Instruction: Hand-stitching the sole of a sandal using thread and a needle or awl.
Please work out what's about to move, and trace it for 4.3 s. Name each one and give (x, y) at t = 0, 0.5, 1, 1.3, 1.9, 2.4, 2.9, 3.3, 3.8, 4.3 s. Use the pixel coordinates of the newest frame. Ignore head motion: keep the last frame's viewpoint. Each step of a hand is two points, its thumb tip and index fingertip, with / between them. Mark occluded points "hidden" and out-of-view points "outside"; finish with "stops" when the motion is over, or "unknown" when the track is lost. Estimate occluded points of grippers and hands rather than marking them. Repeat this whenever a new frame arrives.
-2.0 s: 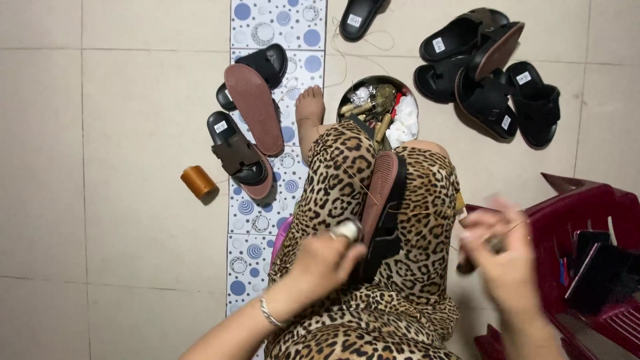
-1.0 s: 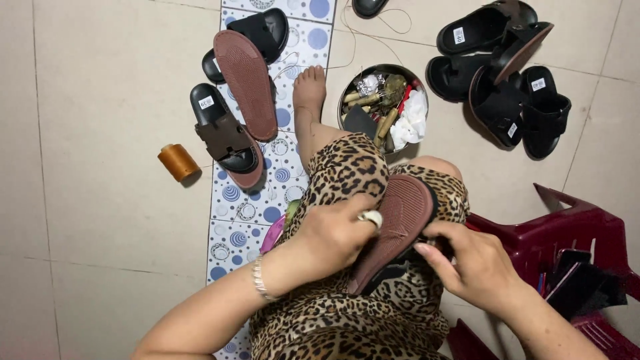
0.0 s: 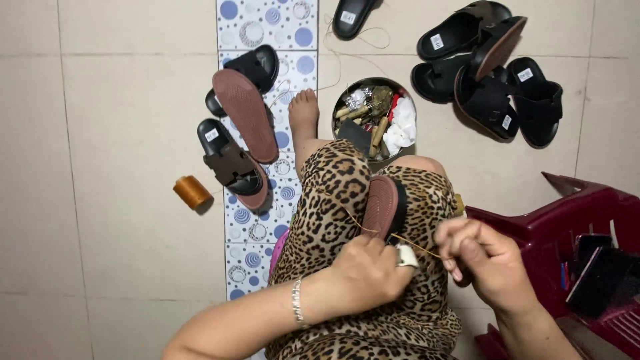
wooden-handled stitching awl: (462, 270) (445, 258) (430, 260) (593, 195) (448, 271) (513, 209) (426, 239) (426, 236) (493, 256) (488, 273)
strand of orange thread: (415, 246) (402, 246) (402, 295) (394, 236) (404, 235) (345, 213) (370, 221) (390, 228) (416, 236) (415, 243)
left hand: (401, 258)/(392, 271) (413, 323)/(405, 313) (402, 313)/(389, 303) (364, 239)/(361, 238) (363, 125)/(365, 123) (257, 124)/(255, 132) (384, 235)/(398, 173) (364, 234)/(360, 235) (365, 228)/(373, 204) (360, 212)/(349, 175)
right hand: (453, 252)/(444, 250) (425, 266)/(416, 269) (396, 264)/(383, 253) (564, 186)/(553, 187) (423, 264)/(405, 268) (499, 198)/(505, 171) (431, 245)/(398, 231) (407, 244)/(418, 216) (477, 266)/(458, 226) (459, 291)/(447, 268)

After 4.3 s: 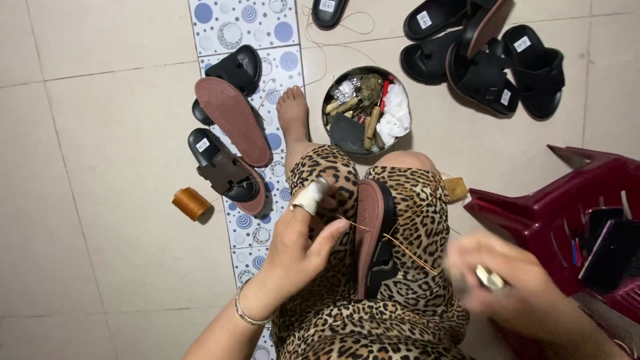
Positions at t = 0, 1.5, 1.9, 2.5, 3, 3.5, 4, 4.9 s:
black sandal with reddish-brown sole: (374, 239) (374, 239) (374, 239) (374, 239) (377, 241) (385, 230) (374, 243) (374, 243)
wooden-handled stitching awl: (488, 278) hidden hidden (441, 246) (397, 226) (416, 235) (458, 254) (495, 288)
strand of orange thread: (410, 253) (390, 231) (390, 231) (392, 230) (396, 234) (400, 238) (405, 243) (404, 238)
left hand: (349, 225)/(335, 187) (363, 262)/(372, 271) (366, 89)/(382, 89) (341, 211)/(338, 170) (384, 241)/(367, 185) (364, 251)/(379, 239) (352, 219)/(342, 180) (365, 238)/(359, 210)
right hand: (459, 300)/(447, 273) (614, 184)/(608, 171) (437, 253)/(419, 270) (431, 247)/(414, 227) (392, 230)/(393, 217) (414, 247)/(409, 212) (445, 257)/(437, 269) (468, 285)/(463, 297)

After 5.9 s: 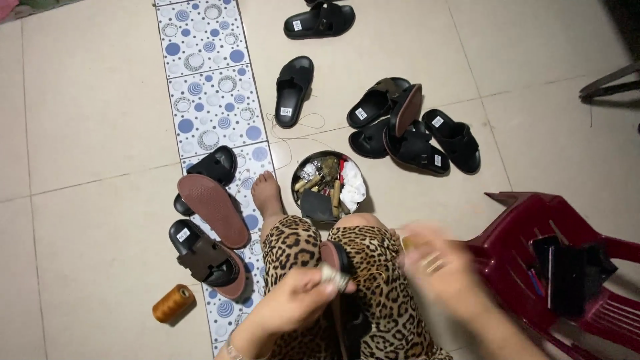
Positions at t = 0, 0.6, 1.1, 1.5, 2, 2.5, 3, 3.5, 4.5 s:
black sandal with reddish-brown sole: (345, 300) (345, 300) (345, 290) (343, 292) (352, 287) (343, 291) (343, 291) (343, 291) (338, 286)
wooden-handled stitching awl: hidden hidden (388, 275) (382, 274) (374, 273) (410, 282) hidden hidden hidden
strand of orange thread: (332, 262) (308, 250) hidden hidden hidden (362, 276) (367, 271) (353, 273) hidden
left hand: (337, 288)/(344, 295) (259, 184)/(270, 189) (335, 287)/(334, 238) (346, 282)/(328, 242) (337, 286)/(334, 276) (330, 267)/(304, 223) (331, 295)/(318, 307) (314, 163)/(326, 154) (340, 272)/(319, 258)
right hand: (414, 260)/(413, 230) (401, 236)/(405, 255) (392, 284)/(361, 270) (358, 279)/(362, 272) (372, 285)/(370, 258) (394, 291)/(396, 307) (460, 190)/(466, 190) (378, 287)/(373, 292) (378, 271)/(357, 261)

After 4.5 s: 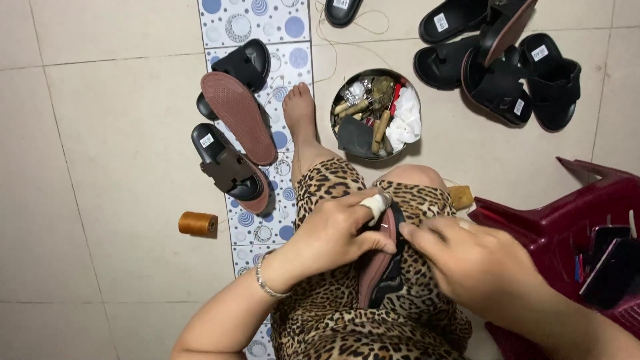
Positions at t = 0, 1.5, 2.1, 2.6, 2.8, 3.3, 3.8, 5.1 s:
black sandal with reddish-brown sole: (381, 258) (385, 262) (385, 262) (385, 262) (385, 262) (385, 262) (385, 262) (383, 275)
wooden-handled stitching awl: hidden (503, 315) hidden hidden hidden (463, 234) hidden hidden
strand of orange thread: hidden (426, 258) (410, 241) (402, 242) (406, 240) (418, 238) (437, 228) hidden
left hand: (394, 253)/(367, 226) (376, 240)/(369, 204) (303, 225)/(291, 183) (359, 243)/(359, 211) (368, 246)/(371, 218) (361, 253)/(364, 231) (363, 252)/(359, 242) (415, 231)/(384, 200)
right hand: (431, 249)/(409, 234) (467, 318)/(469, 325) (420, 272)/(423, 235) (423, 252)/(412, 237) (421, 234)/(418, 228) (445, 244)/(435, 222) (483, 207)/(484, 203) (428, 238)/(425, 207)

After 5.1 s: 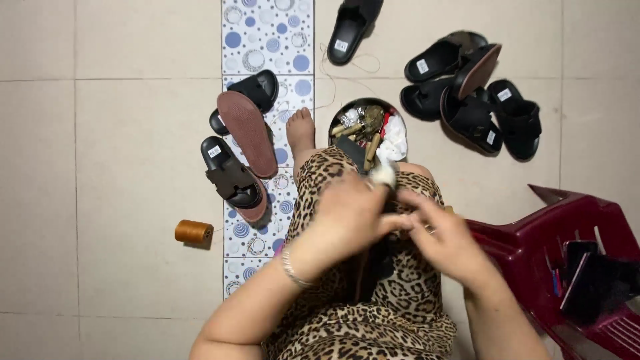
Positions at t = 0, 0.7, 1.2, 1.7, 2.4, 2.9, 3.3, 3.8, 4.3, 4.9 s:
black sandal with reddish-brown sole: (374, 250) (366, 228) stops
wooden-handled stitching awl: hidden hidden (416, 279) (405, 267) (405, 274) (482, 295) (441, 285) (422, 291) (417, 289) hidden
strand of orange thread: hidden (362, 287) (369, 283) (377, 279) (370, 265) (406, 275) (396, 275) (384, 274) (373, 287) (392, 268)
left hand: (402, 207)/(376, 183) (361, 271)/(356, 232) (368, 279)/(368, 222) (350, 271)/(343, 270) (361, 270)/(365, 263) (323, 258)/(325, 230) (289, 260)/(268, 251) (368, 308)/(347, 305) (373, 321)/(354, 331) (322, 299)/(325, 283)
right hand: (414, 217)/(411, 194) (449, 280)/(450, 245) (415, 294)/(386, 270) (394, 277)/(396, 256) (395, 282)/(399, 262) (467, 301)/(452, 260) (422, 287)/(415, 275) (408, 290)/(392, 281) (392, 294)/(379, 281) (565, 232)/(560, 223)

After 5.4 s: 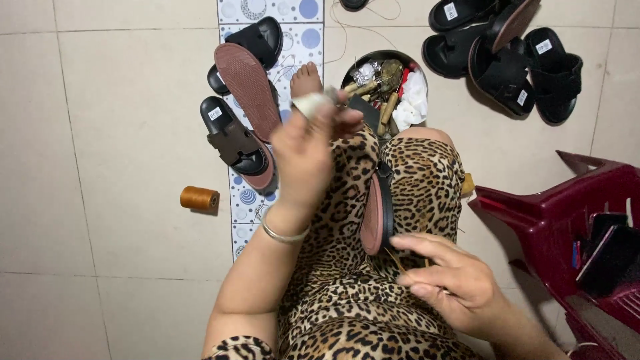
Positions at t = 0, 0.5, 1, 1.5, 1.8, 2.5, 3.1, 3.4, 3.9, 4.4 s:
wooden-handled stitching awl: hidden (505, 218) (436, 249) hidden hidden hidden (468, 280) (401, 241) (416, 238) (511, 270)
strand of orange thread: (396, 262) (438, 210) (438, 198) hidden hidden hidden hidden hidden (383, 238) (434, 251)
left hand: (331, 114)/(340, 102) (247, 146)/(238, 159) (387, 258)/(384, 193) (392, 198)/(400, 182) (390, 197)/(404, 180) (358, 190)/(379, 162) (381, 203)/(419, 184) (367, 217)/(352, 203) (372, 238)/(378, 224) (359, 226)/(356, 219)
right hand: (416, 287)/(403, 279) (492, 213)/(497, 183) (429, 259)/(402, 239) (393, 247)/(399, 236) (402, 221)/(404, 214) (384, 201)/(377, 204) (390, 237)/(390, 248) (400, 245)/(401, 232) (406, 249)/(411, 228) (491, 277)/(474, 234)

